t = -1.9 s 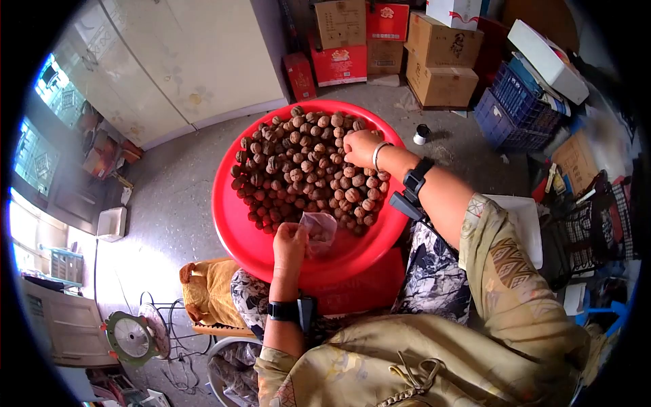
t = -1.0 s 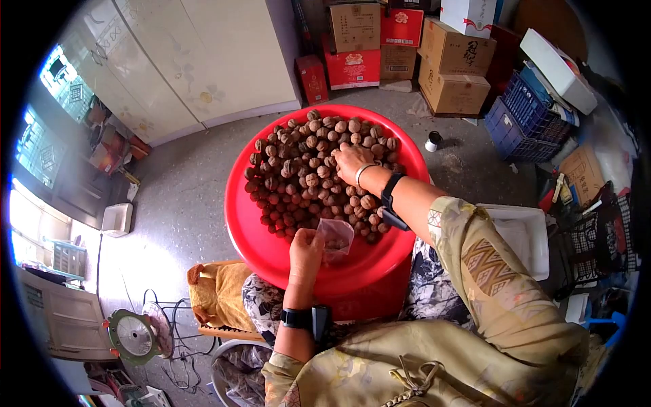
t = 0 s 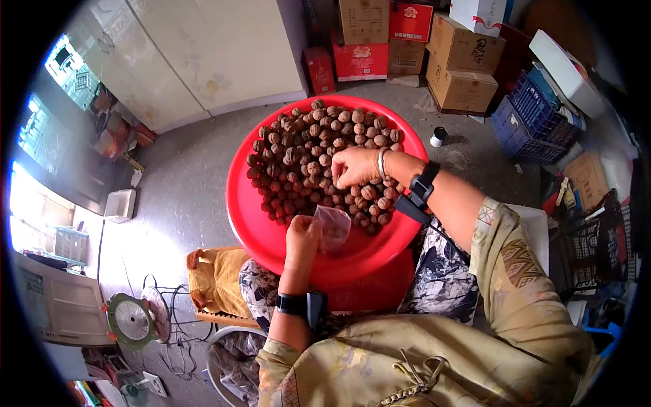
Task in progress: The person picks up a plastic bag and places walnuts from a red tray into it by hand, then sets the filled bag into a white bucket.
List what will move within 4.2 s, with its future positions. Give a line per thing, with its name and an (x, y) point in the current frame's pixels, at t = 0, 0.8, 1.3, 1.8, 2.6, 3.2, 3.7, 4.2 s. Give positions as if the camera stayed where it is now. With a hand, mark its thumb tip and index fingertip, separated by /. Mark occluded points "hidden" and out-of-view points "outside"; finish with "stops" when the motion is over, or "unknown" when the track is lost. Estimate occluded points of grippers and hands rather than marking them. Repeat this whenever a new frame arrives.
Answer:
brown walnut: hidden hidden hidden hidden hidden hidden (333, 153) (330, 170)
right hand: (340, 183)/(338, 178) (339, 154)/(329, 149) (337, 154)/(335, 146) (324, 171)/(337, 173) (335, 165)/(340, 162) (327, 163)/(333, 157) (331, 149)/(339, 146) (332, 172)/(342, 166)

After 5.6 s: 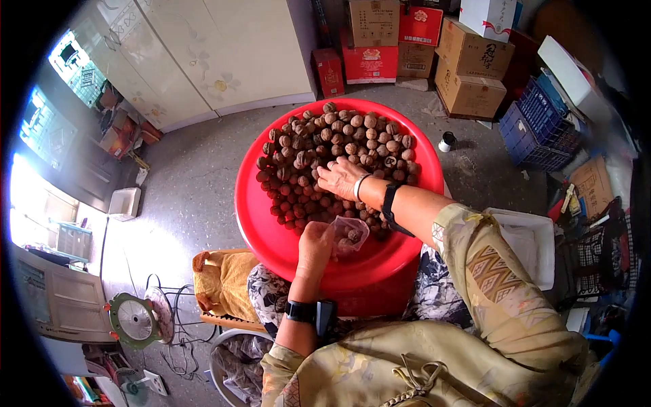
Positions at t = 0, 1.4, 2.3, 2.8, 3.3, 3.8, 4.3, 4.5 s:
right hand: (331, 181)/(324, 179) (350, 211)/(349, 206) (376, 172)/(381, 165) (375, 172)/(373, 168) (348, 205)/(355, 200) (367, 164)/(368, 161) (370, 160)/(362, 151) (368, 161)/(361, 150)

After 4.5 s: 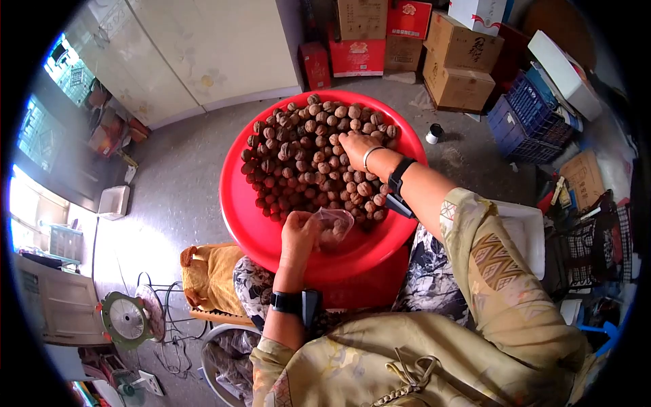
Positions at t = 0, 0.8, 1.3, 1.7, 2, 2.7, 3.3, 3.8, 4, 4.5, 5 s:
small clear plastic bag: (333, 227) (331, 229) (331, 228) (332, 228) (331, 229) (330, 229) (322, 234) (322, 230) (328, 232) (335, 226) (272, 242)
left hand: (314, 213)/(314, 216) (312, 212)/(312, 213) (312, 213)/(310, 213) (313, 213)/(311, 214) (313, 213)/(311, 214) (311, 213)/(309, 214) (308, 214)/(308, 214) (299, 211)/(297, 215) (307, 209)/(296, 205) (328, 223)/(320, 216) (242, 237)/(244, 239)
right hand: (352, 151)/(345, 140) (328, 202)/(332, 196) (365, 152)/(365, 150) (375, 170)/(371, 163) (376, 171)/(373, 168) (345, 198)/(347, 190) (338, 234)/(338, 227) (337, 217)/(331, 218) (340, 214)/(332, 213) (321, 213)/(313, 207) (322, 174)/(312, 162)

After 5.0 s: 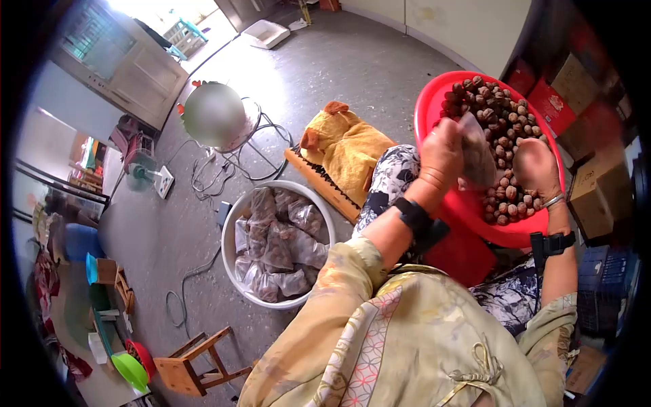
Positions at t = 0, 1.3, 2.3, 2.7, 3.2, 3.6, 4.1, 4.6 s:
small clear plastic bag: (475, 155) (272, 215) hidden hidden hidden hidden hidden hidden
small clear plastic bag: hidden hidden hidden hidden hidden (525, 328) (586, 256) (528, 187)
left hand: (458, 129)/(455, 132) (276, 217)/(275, 217) (303, 211)/(300, 195) (292, 187)/(295, 180) (396, 121)/(397, 114) (477, 154)/(480, 152) (492, 171)/(493, 171) (501, 171)/(497, 171)
right hand: (527, 152)/(525, 139) (541, 166)/(537, 161) (552, 168)/(552, 164) (592, 227)/(591, 227) (546, 309)/(541, 324) (533, 318)/(528, 326) (591, 250)/(588, 256) (525, 165)/(523, 170)

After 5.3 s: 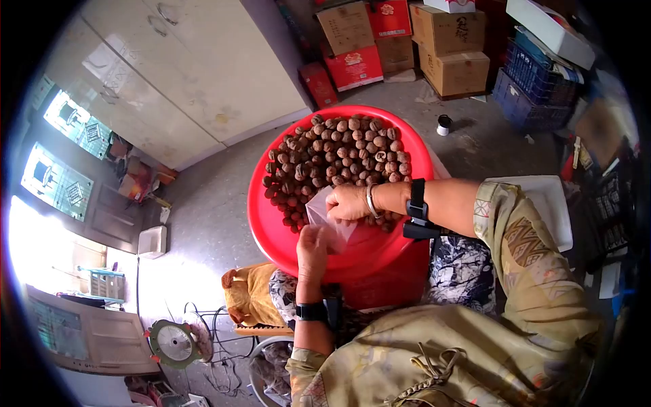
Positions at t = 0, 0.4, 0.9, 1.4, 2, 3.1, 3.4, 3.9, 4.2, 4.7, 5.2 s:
small clear plastic bag: (330, 221) (330, 224) (335, 233) (335, 234) (333, 232) (336, 232) (336, 233) (336, 228) (339, 230) (342, 237) (339, 238)
left hand: (325, 227)/(325, 226) (313, 228)/(312, 222) (316, 229)/(317, 222) (319, 228)/(320, 221) (318, 227)/(319, 220) (319, 228)/(319, 221) (319, 230)/(319, 224) (317, 227)/(318, 236) (320, 225)/(320, 235) (328, 228)/(316, 231) (319, 229)/(315, 220)
right hand: (331, 215)/(334, 218) (348, 199)/(351, 199) (379, 189)/(381, 184) (369, 181)/(368, 189) (365, 185)/(369, 181) (328, 206)/(328, 199) (342, 199)/(360, 199) (335, 206)/(338, 207) (338, 211)/(340, 212) (346, 219)/(350, 215) (371, 174)/(371, 171)

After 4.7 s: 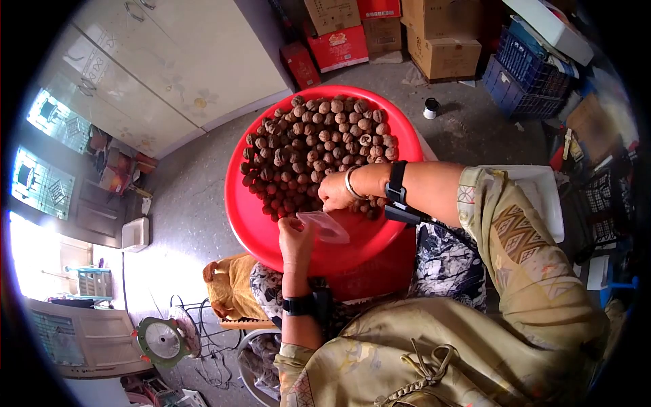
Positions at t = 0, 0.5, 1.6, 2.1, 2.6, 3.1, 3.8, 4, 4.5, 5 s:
left hand: (309, 218)/(296, 221) (300, 220)/(295, 210) (301, 221)/(297, 214) (299, 215)/(299, 219) (302, 216)/(302, 217) (304, 217)/(302, 218) (306, 219)/(305, 218) (304, 218)/(304, 218) (304, 215)/(305, 215) (312, 218)/(300, 208)
right hand: (328, 208)/(332, 203) (355, 160)/(355, 156) (366, 167)/(365, 161) (304, 192)/(303, 183) (319, 205)/(319, 193) (366, 173)/(362, 170) (380, 184)/(377, 173) (355, 183)/(355, 174) (320, 214)/(319, 200) (334, 202)/(337, 204)

